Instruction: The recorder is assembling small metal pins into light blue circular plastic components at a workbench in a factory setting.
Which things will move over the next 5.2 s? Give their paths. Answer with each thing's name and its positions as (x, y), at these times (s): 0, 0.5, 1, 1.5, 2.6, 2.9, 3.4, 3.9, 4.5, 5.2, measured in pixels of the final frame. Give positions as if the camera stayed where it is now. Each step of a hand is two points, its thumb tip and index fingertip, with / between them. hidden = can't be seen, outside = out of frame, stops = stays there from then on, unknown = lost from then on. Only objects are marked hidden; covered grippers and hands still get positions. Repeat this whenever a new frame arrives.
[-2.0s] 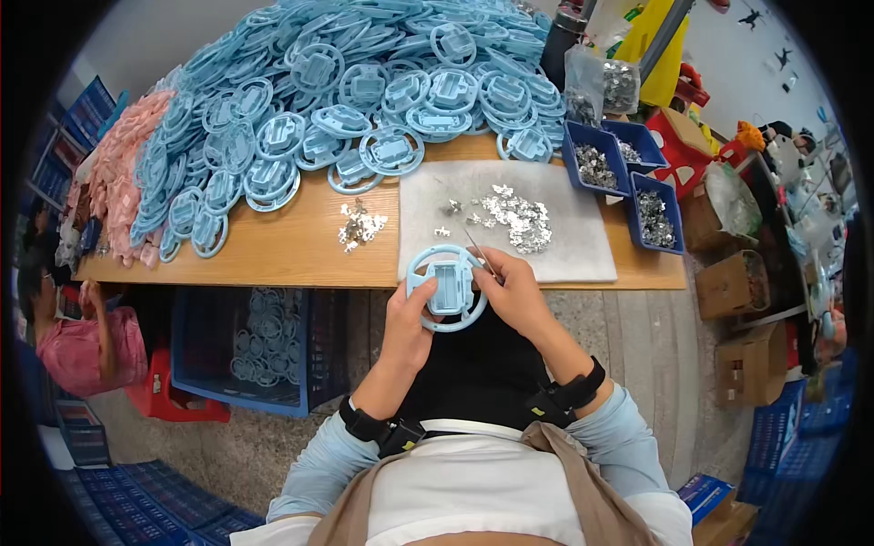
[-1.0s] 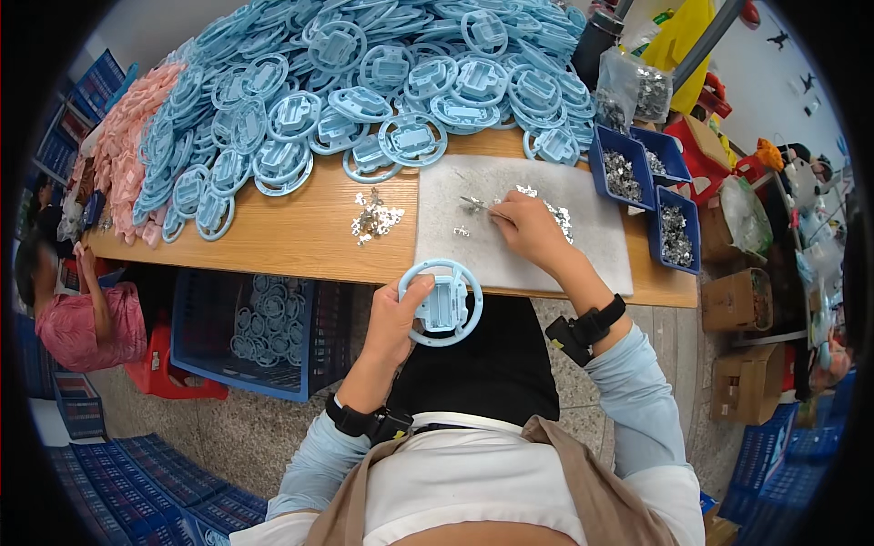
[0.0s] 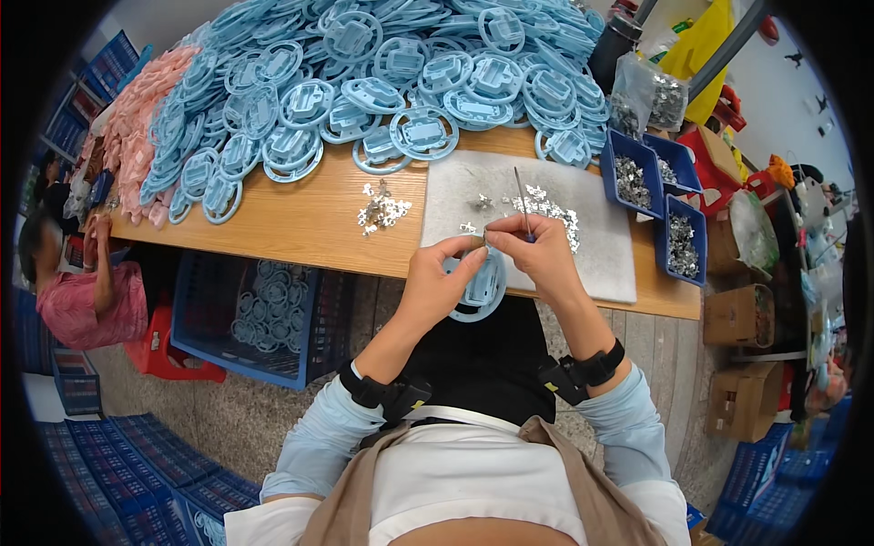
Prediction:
light blue plastic wheel: (471, 283) (467, 282) (464, 285) (452, 284) hidden hidden hidden hidden hidden hidden
light blue plastic wheel: (423, 131) (423, 131) (423, 131) (423, 131) (415, 142) (427, 238) (399, 252) (413, 266) (413, 273) (435, 277)
small thin screwdriver: (524, 209) (497, 235) (492, 262) (506, 242) (459, 124) (487, 218) (456, 262) (471, 231) (496, 225) (457, 240)
left hand: (482, 253)/(482, 246) (462, 248)/(469, 241) (455, 255)/(463, 242) (445, 263)/(451, 253) (287, 277)/(293, 264) (392, 251)/(410, 235) (399, 259)/(397, 232) (411, 270)/(415, 251) (413, 274)/(413, 251) (436, 276)/(437, 253)
right hand: (493, 238)/(491, 231) (488, 264)/(488, 253) (481, 278)/(480, 254) (468, 275)/(470, 239) (440, 135)/(447, 134) (463, 242)/(460, 248) (444, 268)/(446, 269) (455, 245)/(455, 243) (490, 244)/(492, 236) (456, 256)/(454, 246)

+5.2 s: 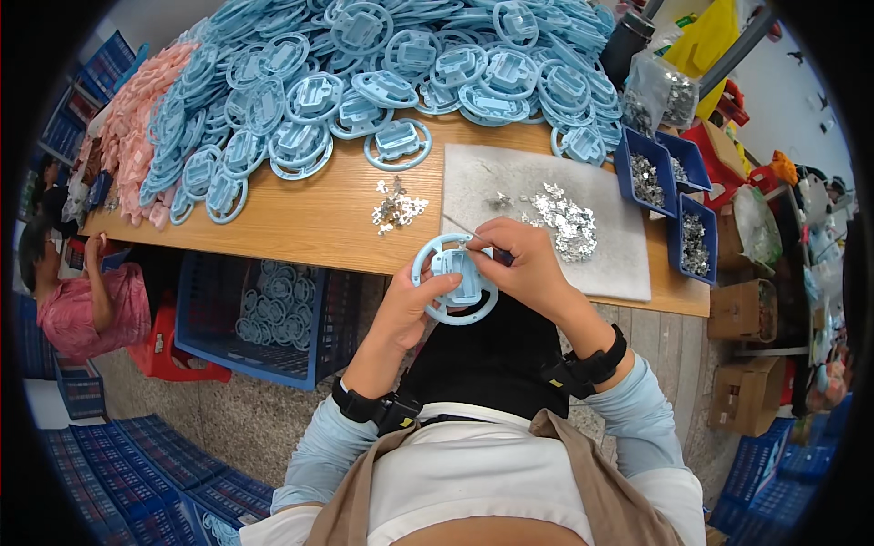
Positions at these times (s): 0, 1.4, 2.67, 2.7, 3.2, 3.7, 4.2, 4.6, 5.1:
light blue plastic wheel: (455, 278) (459, 291) (485, 336) (491, 336) (471, 269) stops
small thin screwdriver: (478, 240) (479, 255) hidden hidden (518, 198) (459, 235) (451, 242) (461, 246) (493, 277)
left hand: (456, 278)/(456, 253) (460, 281)/(462, 269) (483, 314)/(493, 313) (491, 321)/(499, 320) (469, 254)/(471, 244) (463, 254)/(469, 244) stops
right hand: (477, 257)/(474, 247) (478, 274)/(475, 255) (508, 267)/(497, 253) (509, 257)/(499, 245) (515, 229)/(521, 228) (489, 252)/(479, 243) (488, 256)/(474, 241) (482, 260)/(481, 244) (507, 295)/(489, 260)

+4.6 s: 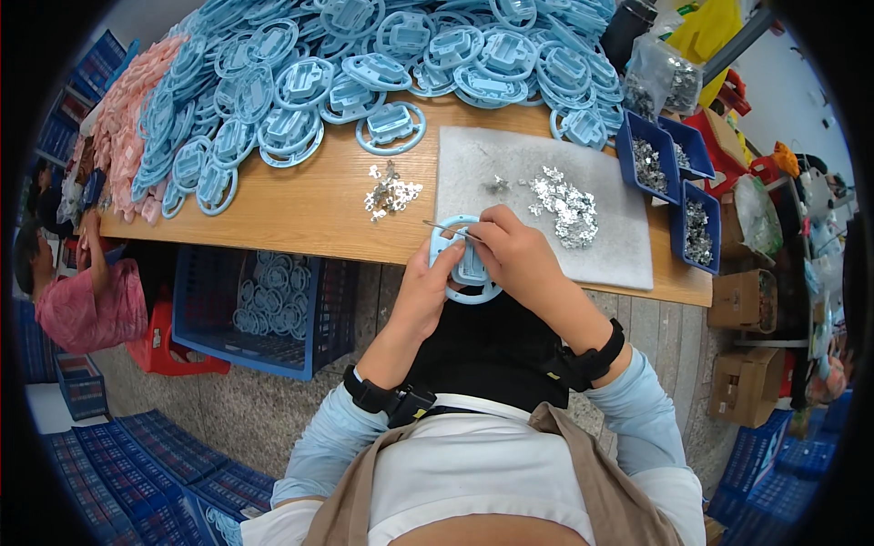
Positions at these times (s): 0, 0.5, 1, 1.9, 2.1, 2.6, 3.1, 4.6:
light blue plastic wheel: (467, 259) (467, 257) (466, 256) (470, 261) (463, 269) (439, 226) (440, 240) (478, 248)
small thin screwdriver: (456, 232) (490, 264) (488, 266) (508, 233) (502, 243) (513, 166) (527, 212) (491, 217)
left hand: (458, 244)/(465, 235) (456, 242)/(463, 229) (457, 243)/(462, 230) (452, 237)/(466, 240) (454, 243)/(463, 242) (436, 201)/(431, 194) (481, 192)/(481, 178) (482, 275)/(471, 216)
right hand: (479, 246)/(477, 230) (505, 283)/(485, 247) (500, 284)/(482, 245) (504, 252)/(494, 226) (500, 261)/(486, 240) (513, 188)/(517, 189) (531, 218)/(537, 217) (492, 231)/(492, 222)

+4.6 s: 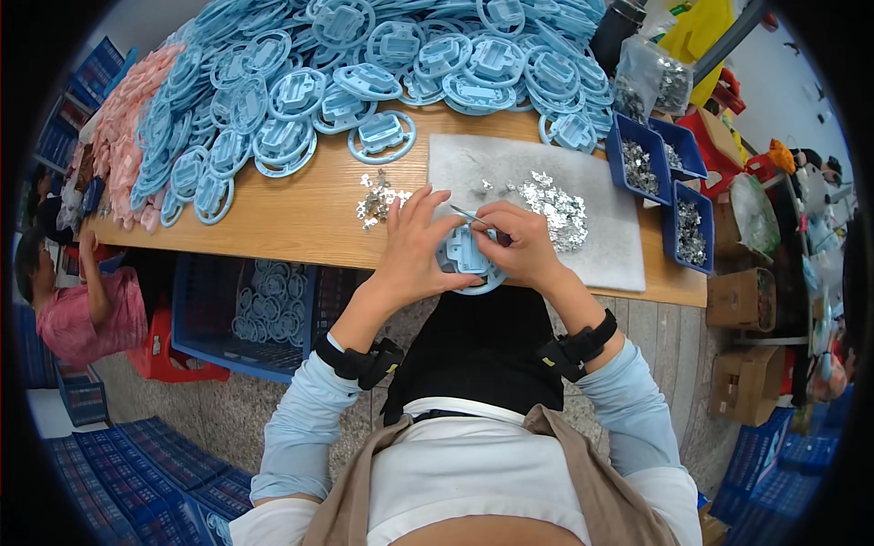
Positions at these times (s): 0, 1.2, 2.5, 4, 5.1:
light blue plastic wheel: (468, 254) (471, 251) (419, 298) hidden hidden
small thin screwdriver: (481, 222) (472, 234) (446, 238) (591, 159) hidden
left hand: (473, 280)/(461, 222) (472, 272)/(463, 222) (409, 278)/(423, 275) (404, 413)/(409, 419) (334, 255)/(332, 257)
right hand: (482, 237)/(481, 228) (483, 247)/(480, 234) (428, 287)/(430, 258) (572, 167)/(570, 163) (504, 162)/(506, 161)

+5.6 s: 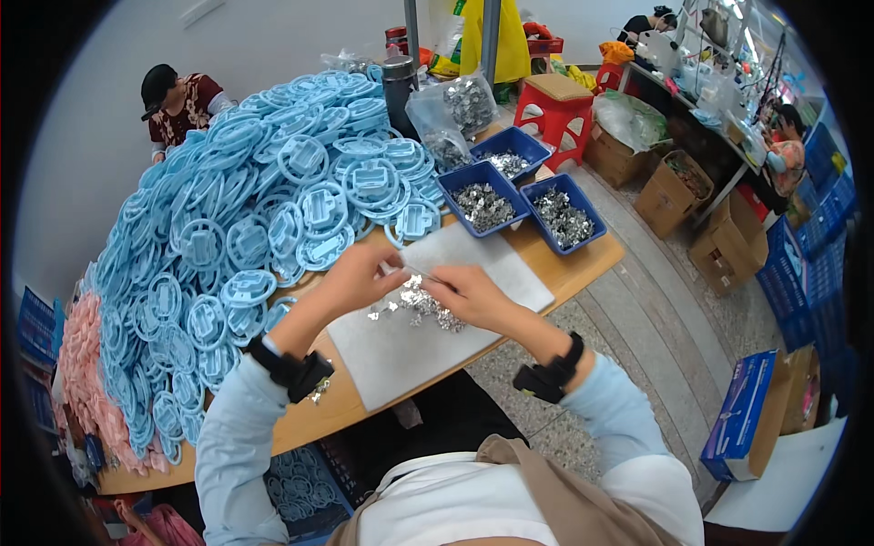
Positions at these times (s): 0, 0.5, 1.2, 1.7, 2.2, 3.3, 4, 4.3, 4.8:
small thin screwdriver: (429, 276) (494, 274) (574, 272) hidden hidden hidden hidden hidden (462, 301)
handful of gray metal pieces: hidden hidden hidden (450, 174) (380, 252) (372, 286) (371, 296) (373, 305) (373, 305)
left hand: (406, 279)/(398, 265) (495, 228)/(492, 195) (485, 207)/(472, 197) (466, 163)/(464, 175) (388, 244)/(393, 259) (397, 335)/(381, 285) (396, 357)/(380, 293) (334, 348)/(317, 293) (337, 396)/(301, 355)
right hand: (428, 285)/(437, 291) (561, 273)/(551, 278) (564, 266)/(554, 267) (583, 278)/(573, 276) (489, 303)/(487, 291) (435, 304)/(437, 294) (443, 308)/(443, 300) (458, 305)/(453, 295) (457, 300)/(454, 289)

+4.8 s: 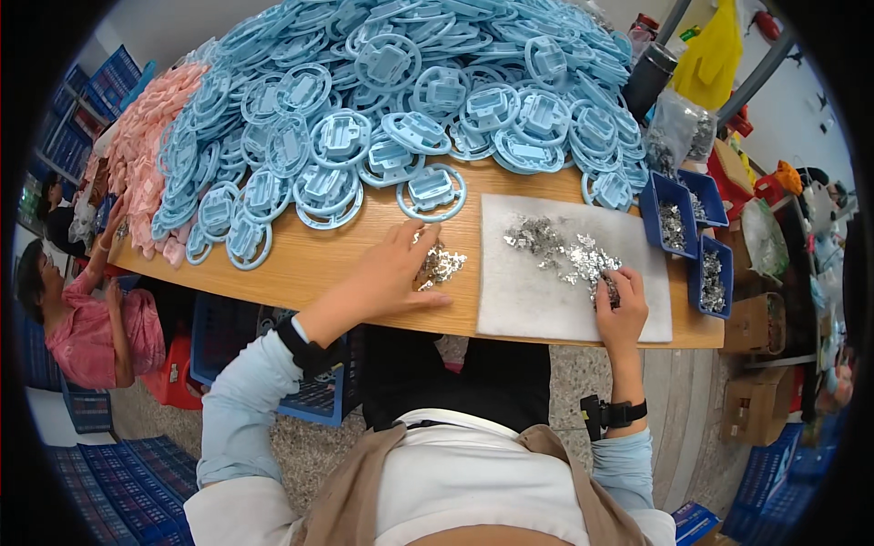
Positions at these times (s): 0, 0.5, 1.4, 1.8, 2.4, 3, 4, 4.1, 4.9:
light blue plastic wheel: (340, 138) (340, 138) (340, 138) (340, 138) (340, 138) (340, 138) (347, 117) (345, 121) (441, 252)
small thin screwdriver: (609, 287) (607, 284) (554, 258) (563, 277) (499, 265) (526, 259) (542, 279) (517, 267) (564, 293)
small pile of shiny metal pieces: (438, 265) (455, 261) (522, 271) (518, 291) stops
left hand: (445, 294)/(435, 231) (460, 273)/(450, 255) (532, 279)/(518, 264) (518, 248)/(512, 238) (443, 270)/(434, 243) (435, 257)/(433, 257) (350, 121)/(331, 91) (358, 118)/(343, 107) (413, 226)/(425, 225)
right hand: (605, 283)/(610, 272) (603, 283)/(608, 272) (553, 263)/(552, 256) (553, 278)/(551, 269) (490, 275)/(494, 261) (528, 275)/(532, 272) (537, 297)/(539, 288) (519, 287)/(521, 279) (562, 303)/(563, 295)

